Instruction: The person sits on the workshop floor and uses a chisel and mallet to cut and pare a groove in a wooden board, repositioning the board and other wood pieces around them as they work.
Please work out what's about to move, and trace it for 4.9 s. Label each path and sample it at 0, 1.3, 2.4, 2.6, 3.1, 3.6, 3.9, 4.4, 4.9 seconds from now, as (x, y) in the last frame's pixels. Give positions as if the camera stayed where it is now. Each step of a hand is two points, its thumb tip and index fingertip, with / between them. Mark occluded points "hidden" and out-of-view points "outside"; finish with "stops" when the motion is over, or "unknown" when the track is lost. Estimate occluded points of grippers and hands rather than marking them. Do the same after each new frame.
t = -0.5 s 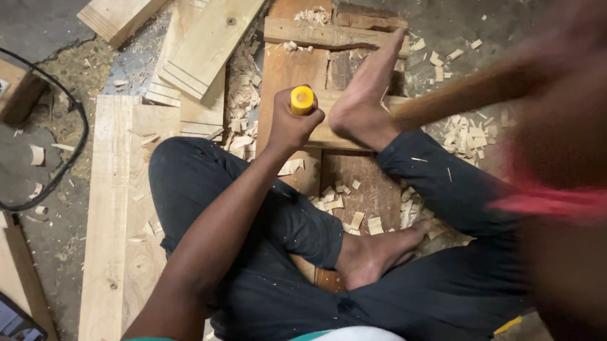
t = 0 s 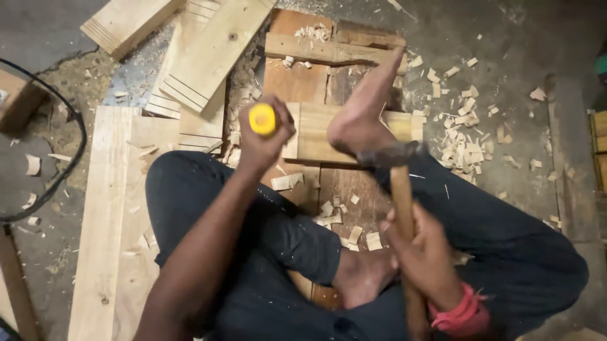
yellow-handled chisel: (263, 120) (301, 70) (307, 72) (306, 72) (308, 70) (303, 45) (306, 60) (308, 84) (306, 84)
ball-peen hammer with wooden handle: (403, 208) (362, 234) (362, 67) (374, 58) (419, 20) (376, 104) (398, 141) (554, 59) hidden
left hand: (293, 127)/(284, 124) (320, 81)/(313, 80) (325, 86)/(318, 82) (324, 86)/(316, 85) (327, 84)/(320, 82) (324, 63)/(319, 67) (324, 73)/(317, 79) (324, 95)/(315, 96) (325, 98)/(316, 97)
right hand: (386, 224)/(390, 219) (361, 255)/(360, 243) (373, 90)/(378, 78) (331, 51)/(336, 39) (409, 63)/(410, 74) (387, 141)/(395, 148) (404, 177)/(410, 188) (371, 100)/(382, 94) (370, 93)/(379, 85)

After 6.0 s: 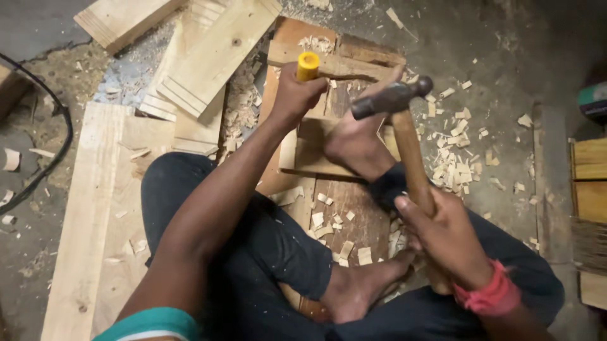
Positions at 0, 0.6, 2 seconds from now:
yellow-handled chisel: (307, 68) (307, 106) (301, 91)
ball-peen hammer with wooden handle: (411, 159) (567, 199) (421, 187)
left hand: (325, 89)/(318, 93) (325, 120)/(315, 118) (319, 106)/(312, 108)
right hand: (402, 201)/(405, 208) (408, 136)/(418, 141) (402, 229)/(413, 242)

